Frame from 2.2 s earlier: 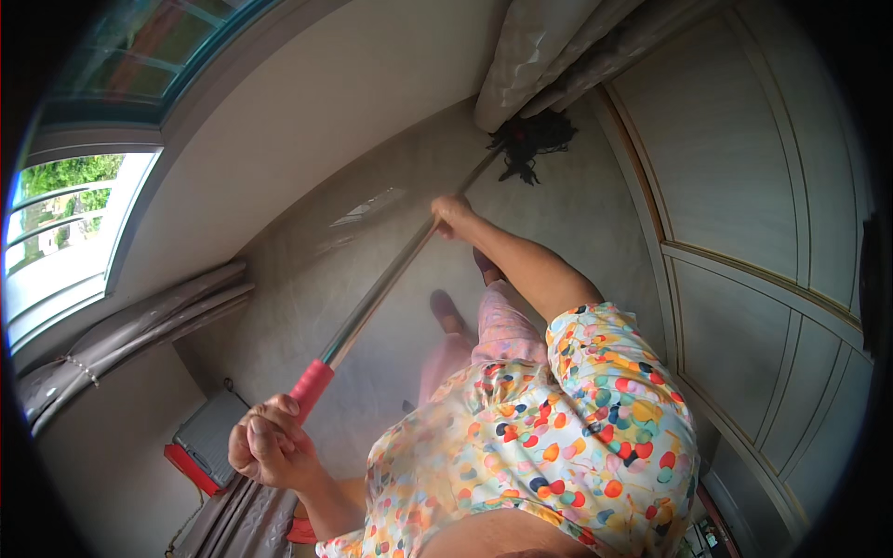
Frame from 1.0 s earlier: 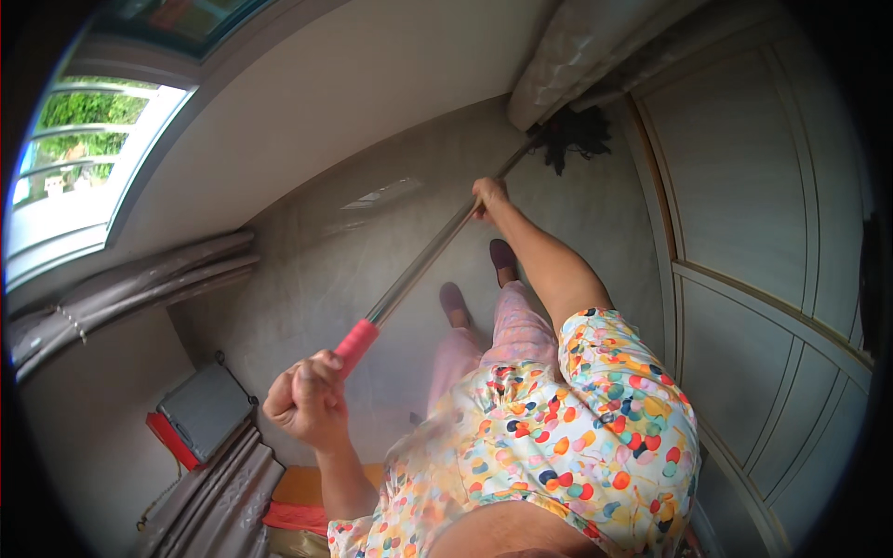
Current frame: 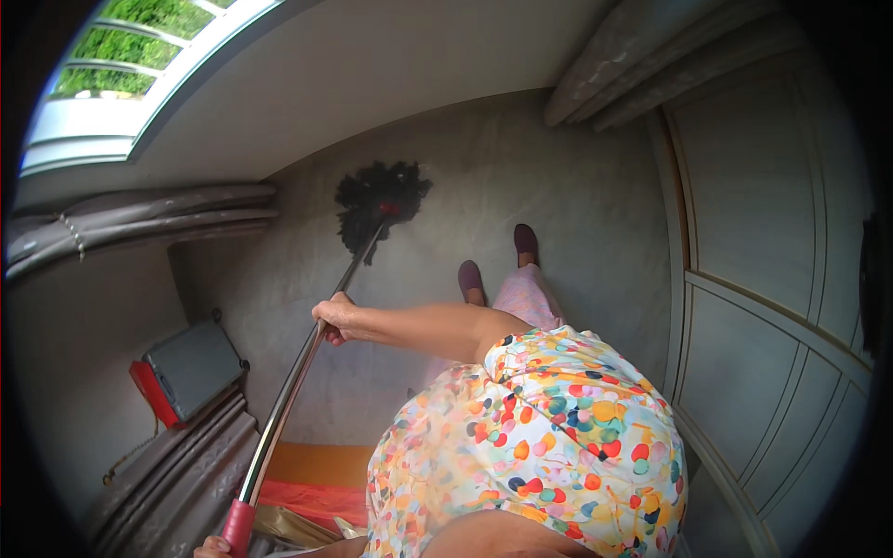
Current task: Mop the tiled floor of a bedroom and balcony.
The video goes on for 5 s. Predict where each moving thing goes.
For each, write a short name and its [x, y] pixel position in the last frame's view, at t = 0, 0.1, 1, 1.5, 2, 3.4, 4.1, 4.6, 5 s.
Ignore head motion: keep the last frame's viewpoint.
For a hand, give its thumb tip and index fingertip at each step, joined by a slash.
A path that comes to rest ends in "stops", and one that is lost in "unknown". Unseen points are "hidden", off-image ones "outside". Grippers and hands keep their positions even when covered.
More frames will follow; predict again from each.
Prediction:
string mop with metal pole and red grip: [339, 293] [335, 304] [268, 257] [292, 320] [406, 242] [363, 261] [490, 228] [392, 290] [367, 279]
left hand: outside outside [180, 504]/[199, 517] [160, 531]/[182, 542] [255, 325]/[263, 349] [153, 506]/[175, 511] [373, 276]/[363, 303] [225, 463]/[236, 475] [198, 476]/[229, 480]
right hand: [319, 317]/[322, 321] [318, 328]/[323, 332] [302, 195]/[311, 199] [332, 267]/[334, 275] [467, 203]/[470, 209] [357, 264]/[362, 269] [529, 200]/[524, 210] [403, 265]/[401, 279] [356, 274]/[358, 280]

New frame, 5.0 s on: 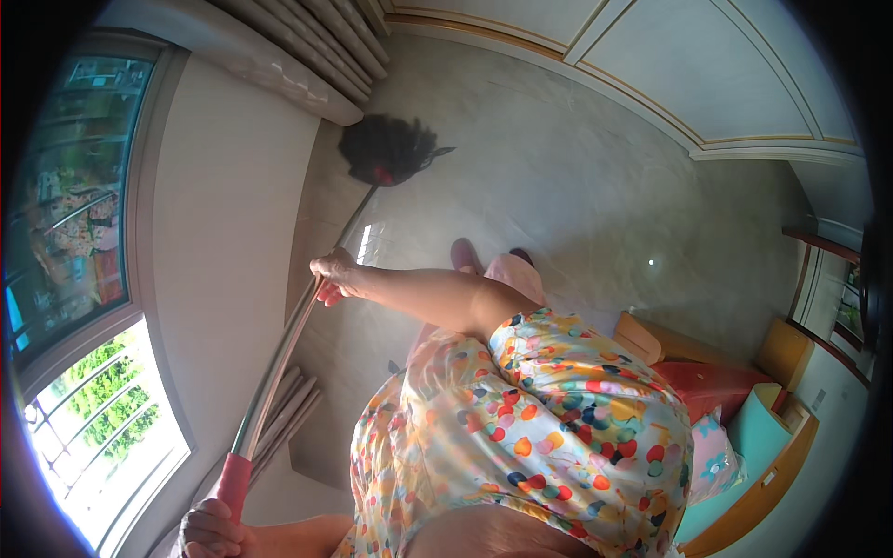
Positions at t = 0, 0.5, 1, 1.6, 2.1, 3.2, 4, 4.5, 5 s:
string mop with metal pole and red grip: [324, 279] [304, 319] [392, 264] [361, 288] [311, 315] [313, 322] [278, 275] [262, 361] [383, 298]
left hand: [186, 555]/[219, 548] [139, 544]/[155, 551] [212, 356]/[222, 371] [196, 474]/[203, 469] outside/[157, 547] [188, 491]/[189, 492] outside outside [240, 421]/[246, 420]
right hand: [314, 270]/[318, 277] [312, 301]/[317, 306] [429, 226]/[430, 233] [365, 267]/[366, 275] [308, 308]/[311, 312] [375, 237]/[383, 242] [292, 249]/[295, 262] [294, 318]/[298, 324] [439, 233]/[439, 235]

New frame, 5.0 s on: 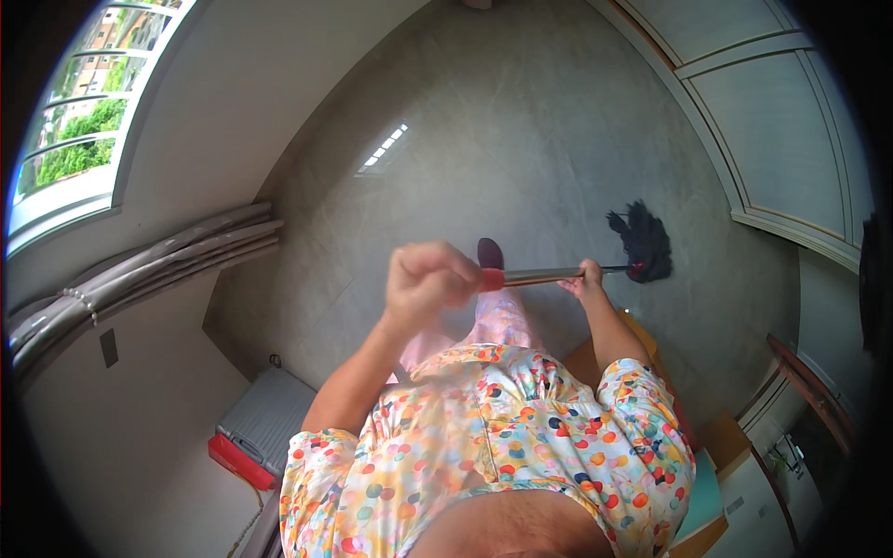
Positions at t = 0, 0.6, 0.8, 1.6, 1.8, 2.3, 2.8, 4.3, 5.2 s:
string mop with metal pole and red grip: [555, 275] [549, 250] [562, 232] [484, 261] [503, 261] [557, 264] [508, 242] [557, 296] [407, 355]
left hand: [447, 277]/[462, 280] [329, 322]/[338, 314] [381, 381]/[395, 367] [189, 434]/[184, 420] [298, 328]/[307, 320] [425, 277]/[436, 278] [251, 452]/[254, 447] [436, 301]/[446, 299] [246, 524]/[247, 520]
right hand: [577, 262]/[574, 263] [533, 241]/[524, 251] [522, 225]/[514, 239] [465, 256]/[464, 263] [518, 245]/[517, 253] [579, 251]/[573, 257] [487, 228]/[480, 243] [587, 282]/[582, 288] [422, 314]/[423, 324]

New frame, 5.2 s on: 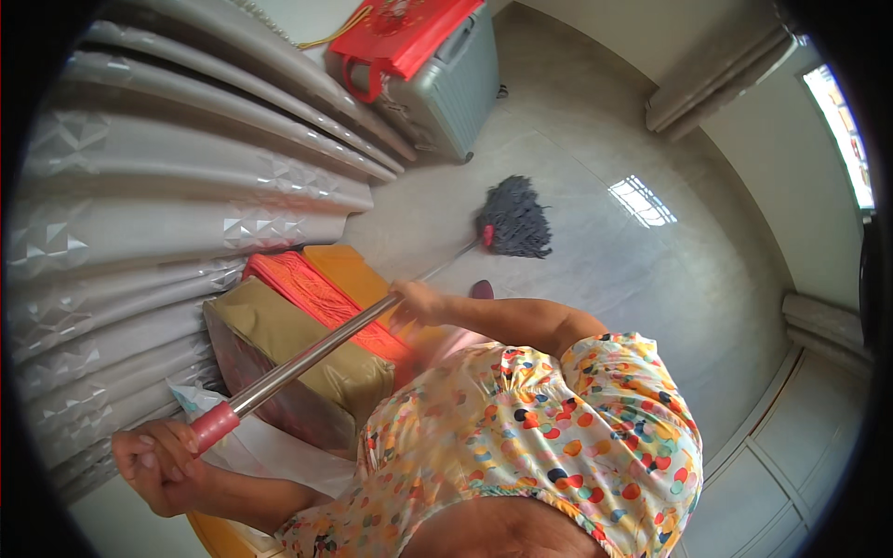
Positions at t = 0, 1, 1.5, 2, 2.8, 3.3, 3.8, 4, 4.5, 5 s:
string mop with metal pole and red grip: [380, 307] [256, 398] [270, 420] [343, 367] [343, 377] [310, 355] [300, 366] [283, 368] [257, 361] [336, 416]
gray suitcase with red tote bag: [440, 77] [440, 77] [440, 77] [397, 194] [406, 203] [460, 164] [507, 153] [520, 150] [551, 195] [551, 195]
left hand: [143, 454]/[145, 448] [104, 471]/[97, 453] [128, 457]/[130, 447] [178, 475]/[180, 462] [203, 489]/[194, 468] [188, 405]/[184, 387] [202, 400]/[202, 386] [200, 408]/[197, 393] [193, 437]/[182, 418] outside/[284, 554]
right hand: [394, 289]/[391, 304] [444, 236]/[445, 238] [449, 233]/[448, 234] [418, 238]/[415, 240] [434, 218]/[430, 219] [525, 182]/[519, 177] [568, 169]/[565, 161] [589, 177]/[583, 171] [485, 276]/[484, 283] [346, 386]/[355, 391]

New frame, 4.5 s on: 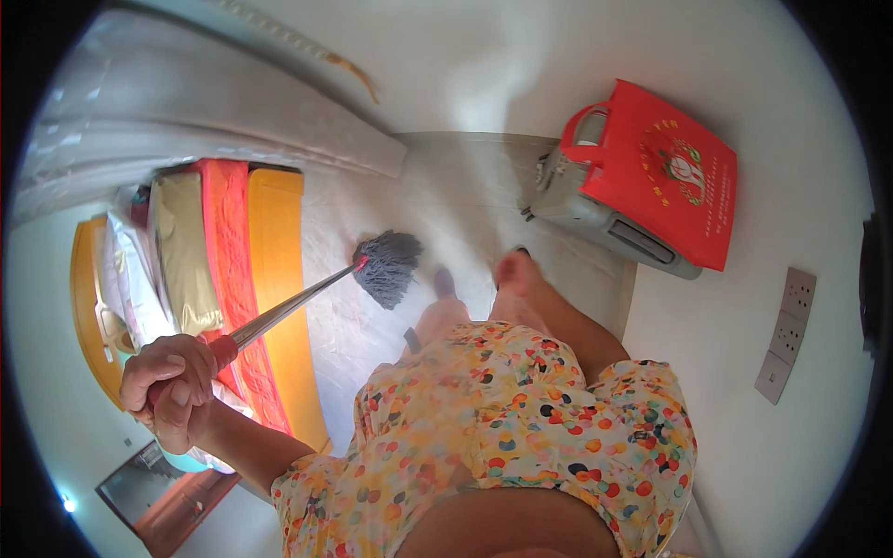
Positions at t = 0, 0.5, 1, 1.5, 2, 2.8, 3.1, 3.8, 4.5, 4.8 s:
string mop with metal pole and red grip: [300, 299] [340, 371] [368, 347] [391, 317] [338, 315] [303, 330] [370, 310] [312, 334] [322, 434] [318, 442]
left hand: [183, 396]/[173, 367] [293, 557]/[293, 552] [259, 552]/[262, 551] [277, 471]/[280, 473] [261, 475]/[265, 480] [233, 510]/[217, 501] [246, 436]/[241, 429] [269, 494]/[264, 494] outside outside
right hand: [513, 256]/[511, 262] [340, 332]/[346, 340] [386, 319]/[388, 319] [440, 263]/[445, 264] [385, 274]/[385, 273] [345, 300]/[351, 297] [432, 264]/[438, 266] [356, 292]/[356, 290] [359, 419]/[359, 416] [360, 434]/[359, 430]

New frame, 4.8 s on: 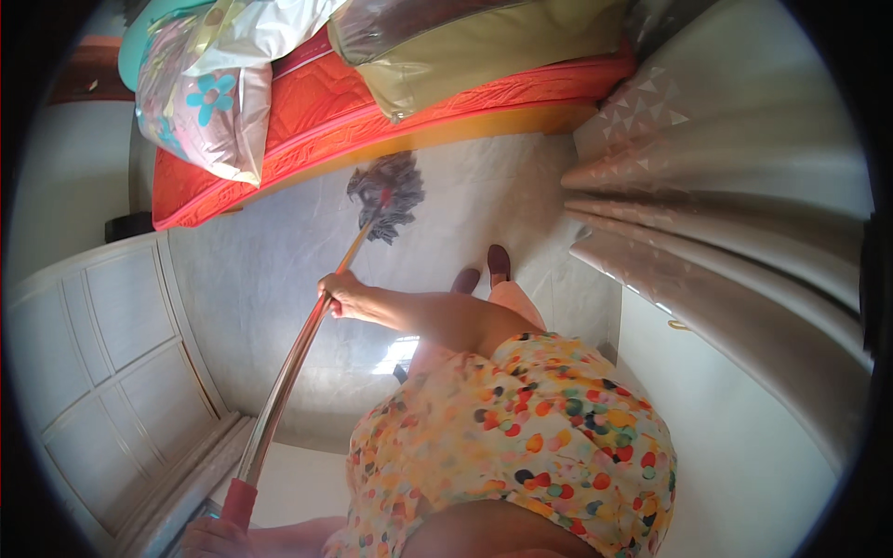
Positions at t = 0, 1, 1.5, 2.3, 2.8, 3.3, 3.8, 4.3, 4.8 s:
string mop with metal pole and red grip: [322, 304] [461, 290] [318, 226] [384, 304] [499, 334] [361, 370] [385, 358] [518, 341] [532, 356]
left hand: outside [267, 390]/[267, 392] [188, 392]/[188, 402] [151, 395]/[159, 397] [375, 339]/[388, 334] [192, 483]/[189, 485] outside [351, 442]/[345, 443] [439, 372]/[448, 378]
right hand: [319, 291]/[325, 291] [510, 258]/[513, 262] [336, 215]/[342, 218] [393, 291]/[397, 294] [532, 324]/[534, 330] [365, 348]/[369, 354] [358, 341]/[367, 345] [508, 313]/[508, 318] [547, 341]/[547, 347]

